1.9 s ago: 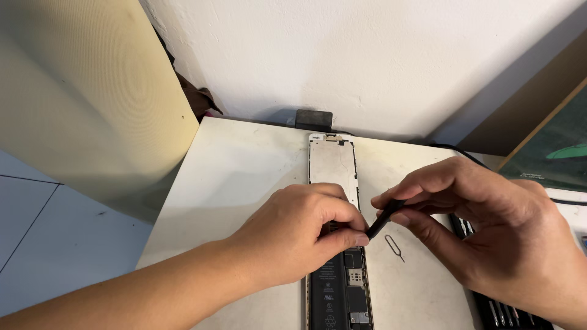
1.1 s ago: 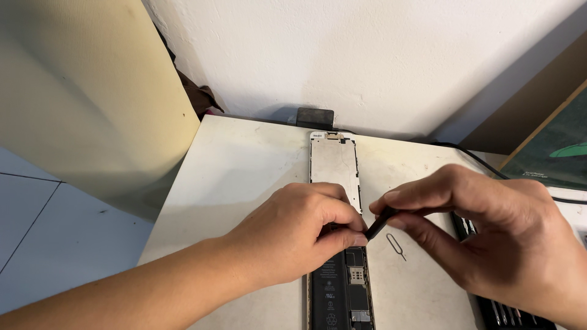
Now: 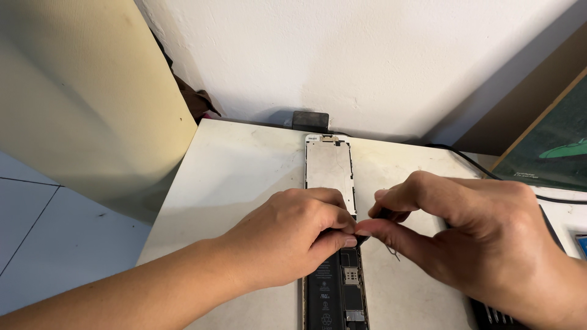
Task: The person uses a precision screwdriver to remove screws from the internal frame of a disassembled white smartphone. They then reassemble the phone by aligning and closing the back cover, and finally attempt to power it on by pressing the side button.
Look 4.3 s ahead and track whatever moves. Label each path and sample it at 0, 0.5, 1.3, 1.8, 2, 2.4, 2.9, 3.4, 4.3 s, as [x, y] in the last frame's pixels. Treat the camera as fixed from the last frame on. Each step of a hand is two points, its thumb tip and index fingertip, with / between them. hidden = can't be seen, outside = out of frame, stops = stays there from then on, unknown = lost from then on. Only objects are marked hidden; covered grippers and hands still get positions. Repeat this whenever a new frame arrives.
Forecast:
black precision screwdriver: [379, 218] [410, 222] hidden hidden hidden [395, 271] stops
black tray of screwdriver bits: [497, 310] [497, 310] [497, 310] [497, 310] [497, 310] [497, 310] [561, 287] outside outside
left hand: [352, 244]/[342, 240] [321, 256]/[320, 236] [310, 311]/[319, 259] [311, 311]/[322, 258] [307, 313]/[315, 263] [310, 290]/[304, 260] [346, 280]/[327, 257] [390, 237]/[374, 239] [506, 184]/[559, 229]
right hand: [375, 233]/[390, 205] [398, 237]/[392, 215] [370, 293]/[354, 252] [369, 308]/[353, 240] [374, 309]/[355, 240] [535, 273]/[494, 181] outside/[472, 219] outside outside

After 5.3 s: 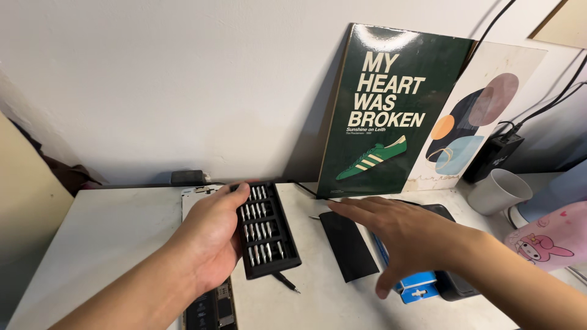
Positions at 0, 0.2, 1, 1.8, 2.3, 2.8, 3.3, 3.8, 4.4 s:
black tray of screwdriver bits: [267, 229] [270, 242] [305, 250] [321, 269] [325, 268] [317, 265] stops
flat black case sleeve: [349, 245] [344, 250] [401, 176] [347, 254] [343, 258] [335, 248] [325, 226] stops
small gold SIM tray: [266, 215] [266, 215] [266, 215] [266, 215] [266, 215] [266, 215] [278, 201] [290, 187] [270, 215]
left hand: [244, 182]/[258, 186] [250, 195]/[263, 198] [291, 218]/[297, 211] [313, 256]/[297, 222] [322, 285]/[301, 229] [293, 291]/[299, 265] [245, 237]/[245, 231] [251, 226]/[252, 232] [256, 222]/[253, 224]
right hand: [386, 296]/[329, 203] [370, 288]/[313, 201] [447, 172]/[360, 147] [372, 294]/[332, 211] [370, 300]/[331, 219] [371, 293]/[331, 217] [276, 222]/[272, 212] [295, 190]/[293, 185] [288, 205]/[286, 209]

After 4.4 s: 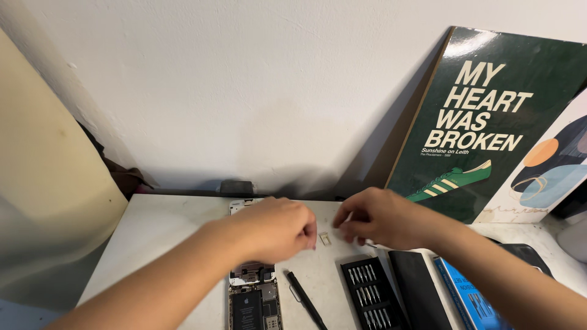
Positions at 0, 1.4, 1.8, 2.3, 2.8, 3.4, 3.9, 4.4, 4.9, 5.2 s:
black tray of screwdriver bits: [373, 298] [378, 306] [370, 258] [348, 224] [341, 224] [329, 237] [302, 303] [276, 306] [330, 294] [344, 291]
left hand: [307, 246]/[303, 246] [341, 275]/[339, 269] [337, 249]/[346, 231] [317, 243]/[333, 208] [309, 235]/[336, 212] [295, 245]/[321, 213] [288, 270]/[299, 284] [292, 255]/[301, 285] [300, 270]/[301, 280] [310, 274]/[319, 284]
right hand: [343, 229]/[339, 232] outside/[372, 237] [386, 320]/[418, 172] [365, 294]/[408, 139] [359, 308]/[412, 158] [358, 302]/[407, 194] [374, 256]/[316, 267] [352, 278]/[297, 284] [363, 245]/[336, 240] [372, 236]/[338, 233]

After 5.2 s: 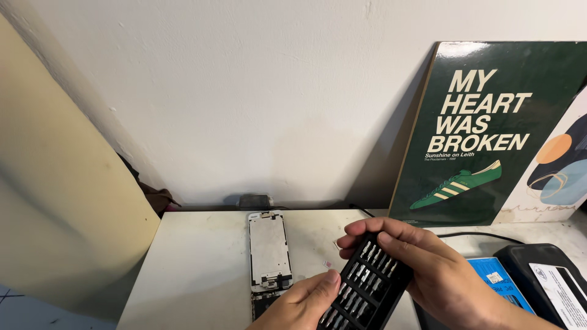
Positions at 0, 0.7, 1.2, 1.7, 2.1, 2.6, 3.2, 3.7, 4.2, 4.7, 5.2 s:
black tray of screwdriver bits: [364, 288] [368, 287] [352, 280] [335, 297] [325, 307] [300, 293] [319, 297] [329, 294] [324, 295] [313, 300] [290, 275]
left hand: [330, 272]/[341, 282] [320, 260]/[352, 283] [314, 258]/[357, 272] [333, 273]/[342, 265] [330, 291]/[338, 272] [319, 277]/[330, 269] [325, 290]/[328, 276] [326, 294]/[325, 269] [320, 286]/[326, 270] [324, 287]/[329, 270] [300, 251]/[312, 250]
right hand: [385, 233]/[353, 231] [403, 222]/[356, 219] [432, 223]/[392, 223] [398, 255]/[363, 240] [395, 259]/[360, 244] [410, 244]/[375, 230] [384, 264]/[352, 249] [386, 264]/[355, 247] [388, 260]/[354, 245] [380, 256]/[348, 244] [334, 311]/[348, 291]

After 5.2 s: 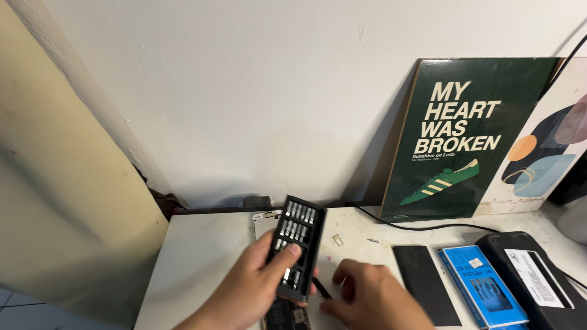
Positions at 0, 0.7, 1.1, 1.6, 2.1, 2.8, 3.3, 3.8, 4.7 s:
black precision screwdriver: [323, 291] [360, 222] [353, 236] [347, 247] [359, 245] [341, 223] [312, 235] [301, 242] [309, 236]
black tray of screwdriver bits: [295, 249] [307, 287] [297, 290] [292, 288] [307, 292] [342, 298] [323, 314] stops
left hand: [296, 245]/[307, 244] [319, 267]/[332, 273] [320, 283]/[331, 288] [318, 285]/[328, 286] [326, 293]/[327, 291] [376, 317]/[337, 259] [356, 306]/[344, 272] [280, 297]/[284, 288] [282, 273]/[288, 279]
right hand: [327, 301]/[341, 283] [360, 233]/[363, 220] [354, 247]/[352, 235] [350, 255]/[350, 247] [366, 245]/[364, 237] [346, 224]/[346, 216] [313, 234]/[311, 228] [307, 238]/[304, 235] [313, 235]/[313, 230]

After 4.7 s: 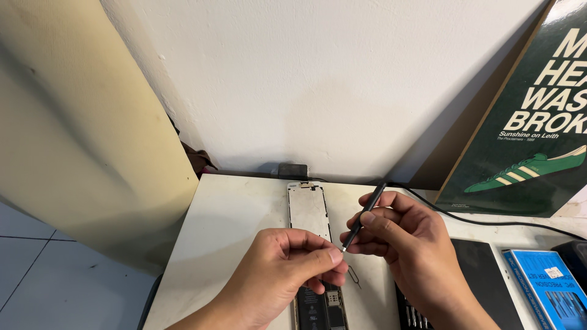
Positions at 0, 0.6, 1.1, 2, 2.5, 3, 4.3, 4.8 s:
black precision screwdriver: [364, 215] [404, 226] [406, 233] [403, 232] [397, 248] [362, 253] [468, 197] [493, 192]
left hand: [335, 252]/[339, 259] [331, 232]/[342, 234] [329, 232]/[339, 234] [332, 232]/[345, 236] [331, 235]/[337, 235] [336, 226]/[345, 225] [411, 147]/[424, 143] [423, 142]/[436, 133]
right hand: [371, 215]/[369, 210] [402, 232]/[411, 213] [401, 234]/[413, 220] [403, 237]/[412, 219] [391, 245]/[408, 235] [362, 258]/[367, 247] [456, 212]/[457, 178] [474, 204]/[478, 172]

